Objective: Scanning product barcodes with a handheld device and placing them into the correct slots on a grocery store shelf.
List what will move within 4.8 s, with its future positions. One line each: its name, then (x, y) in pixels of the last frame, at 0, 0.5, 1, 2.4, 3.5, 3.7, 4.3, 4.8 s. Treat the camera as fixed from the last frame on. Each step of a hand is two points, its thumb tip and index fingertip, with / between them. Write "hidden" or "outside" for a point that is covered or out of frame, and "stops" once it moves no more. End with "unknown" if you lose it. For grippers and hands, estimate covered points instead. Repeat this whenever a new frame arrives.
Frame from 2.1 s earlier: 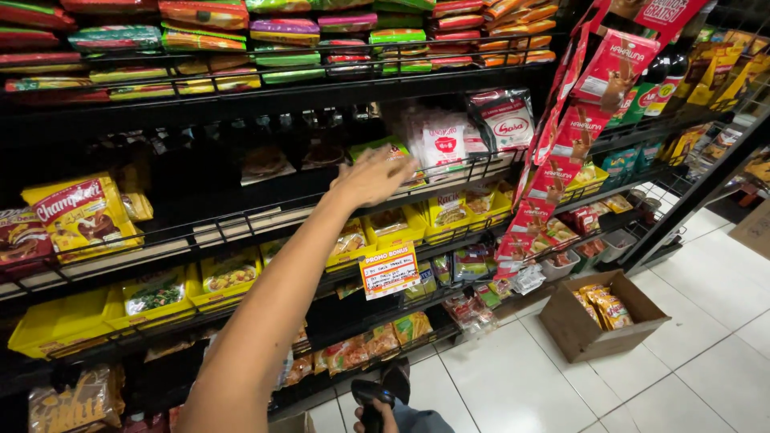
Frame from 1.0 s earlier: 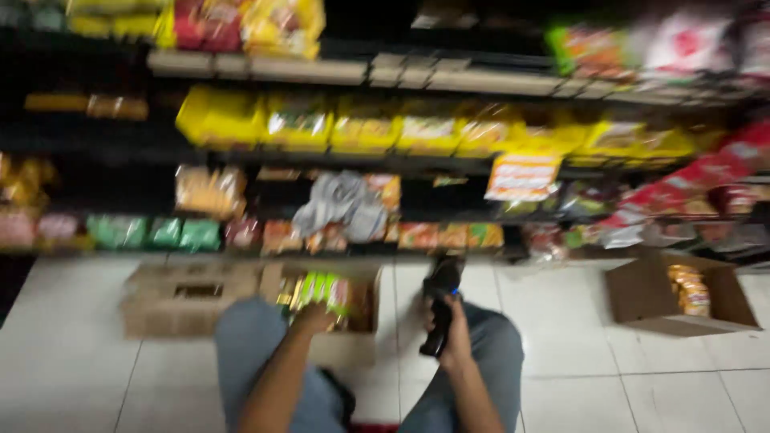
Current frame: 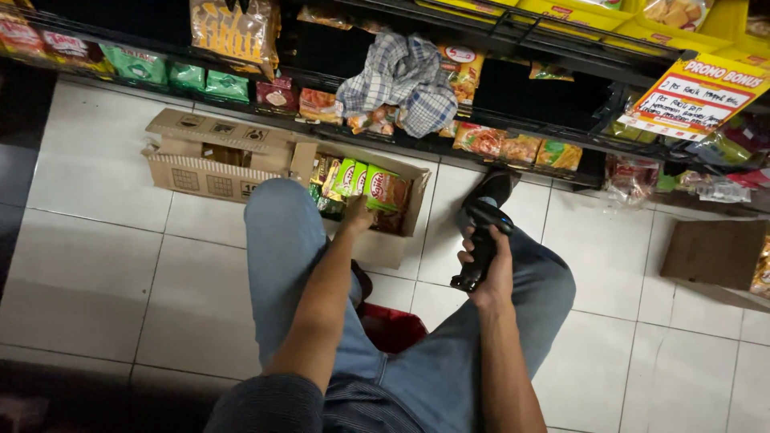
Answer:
black handheld barcode scanner: (482, 238) (486, 231) (485, 228) (508, 223) (473, 229) (445, 237) (410, 244) (411, 245)
green Sajiku seasoning packet: (384, 189) (392, 182) (468, 172) (449, 205) (382, 179) stops
left hand: (377, 210)/(370, 199) (401, 189)/(404, 179) (441, 182)/(461, 168) (418, 216)/(414, 201) (354, 154)/(400, 159) (360, 144)/(404, 145) (352, 153)/(415, 145) (355, 149)/(415, 145)
right hand: (494, 227)/(478, 223) (484, 220)/(491, 213) (480, 223)/(521, 199) (475, 229)/(536, 208) (462, 229)/(465, 223) (436, 241)/(446, 229) (398, 262)/(418, 223) (398, 262)/(418, 224)

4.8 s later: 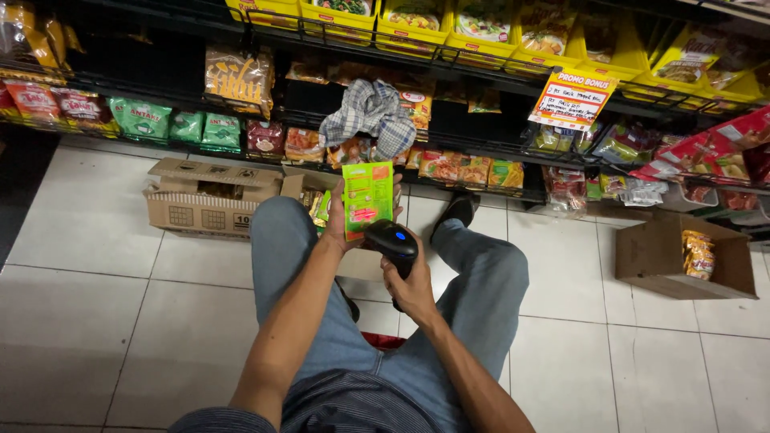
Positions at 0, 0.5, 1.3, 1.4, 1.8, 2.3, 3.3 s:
black handheld barcode scanner: (393, 247) (409, 241) (420, 239) (418, 240) (405, 242) (409, 241) (464, 238)
green Sajiku seasoning packet: (368, 198) (377, 207) (370, 189) (368, 188) (375, 188) (374, 189) (418, 171)
left hand: (341, 173)/(388, 169) (370, 195)/(386, 196) (376, 212)/(382, 189) (373, 208)/(381, 187) (339, 175)/(383, 181) (346, 179)/(381, 181) (410, 163)/(452, 163)
right hand: (384, 262)/(397, 229) (399, 253)/(411, 227) (411, 248)/(424, 229) (409, 248)/(421, 230) (398, 255)/(415, 223) (399, 253)/(416, 221) (452, 237)/(460, 232)

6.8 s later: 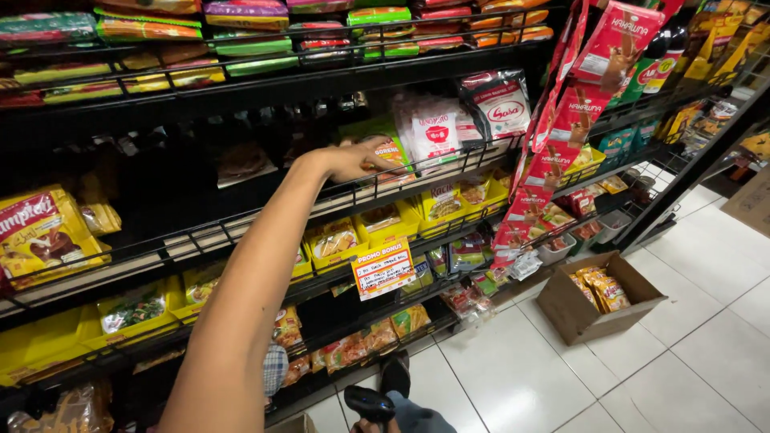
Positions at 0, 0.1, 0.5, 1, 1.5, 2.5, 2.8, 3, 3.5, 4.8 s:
black handheld barcode scanner: hidden (370, 407) (373, 411) (369, 413) outside outside outside outside outside outside
green Sajiku seasoning packet: hidden hidden hidden hidden outside outside (297, 409) outside outside outside
left hand: (382, 184)/(400, 174) (380, 182)/(399, 172) (354, 134)/(336, 144) (342, 167)/(327, 157) outside outside outside outside outside outside

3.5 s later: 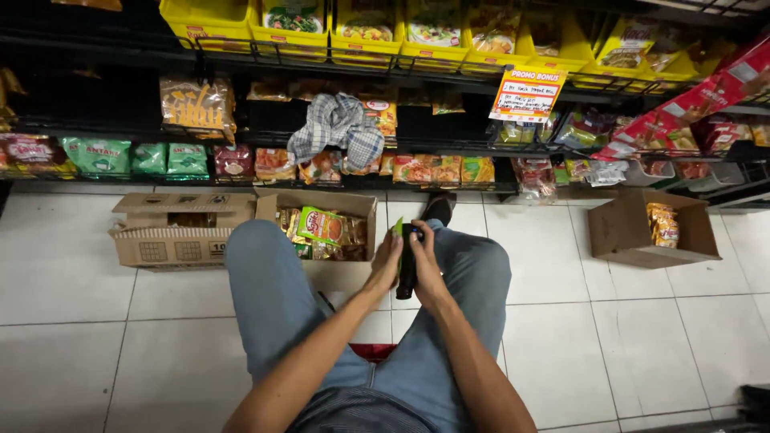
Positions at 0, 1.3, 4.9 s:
black handheld barcode scanner: (408, 253) (371, 265) (435, 225)
green Sajiku seasoning packet: (398, 230) (334, 213) outside
left hand: (397, 235)/(399, 231) (287, 214)/(348, 184) outside
right hand: (411, 238)/(412, 223) (365, 282)/(385, 240) (432, 238)/(453, 229)

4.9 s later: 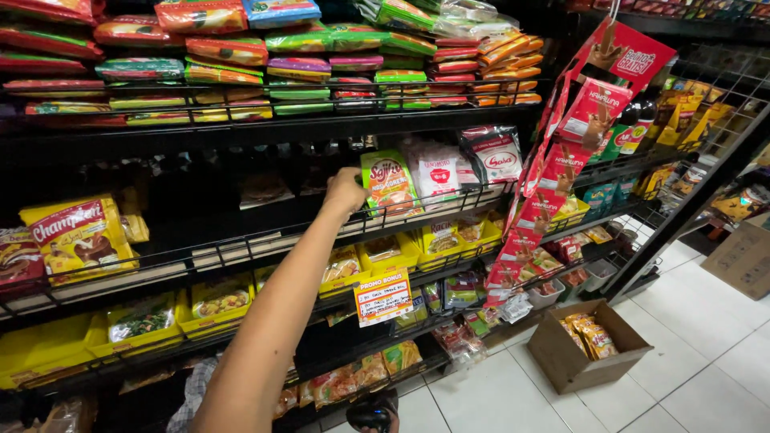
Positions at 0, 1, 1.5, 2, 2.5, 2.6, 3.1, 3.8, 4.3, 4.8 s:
black handheld barcode scanner: (372, 415) (371, 413) (372, 413) (367, 426) outside outside outside outside outside outside
green Sajiku seasoning packet: (389, 182) (388, 179) (383, 183) (363, 198) hidden hidden hidden hidden hidden hidden
left hand: (372, 191)/(361, 168) (415, 202)/(411, 202) (411, 204)/(408, 203) (328, 290)/(322, 268) outside outside outside outside outside outside
right hand: (373, 432)/(391, 411) (366, 422)/(384, 399) (368, 421)/(386, 400) (365, 426)/(376, 411) (352, 428)/(363, 417) (352, 427)/(361, 413) (351, 432)/(359, 418) outside outside outside

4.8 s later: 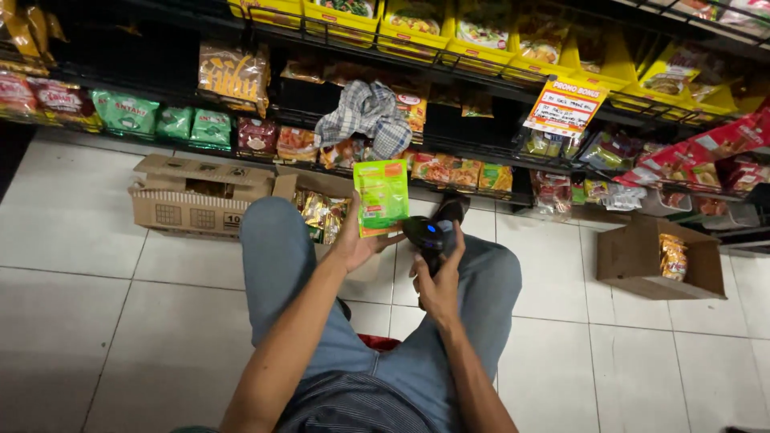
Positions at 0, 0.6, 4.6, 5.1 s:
black handheld barcode scanner: (428, 242) (408, 252) hidden (440, 236)
green Sajiku seasoning packet: (381, 197) (383, 197) outside outside
left hand: (362, 195)/(393, 199) (355, 199)/(394, 201) (746, 8)/(719, 1) (716, 25)/outside
right hand: (418, 256)/(455, 222) (401, 268)/(423, 231) unknown

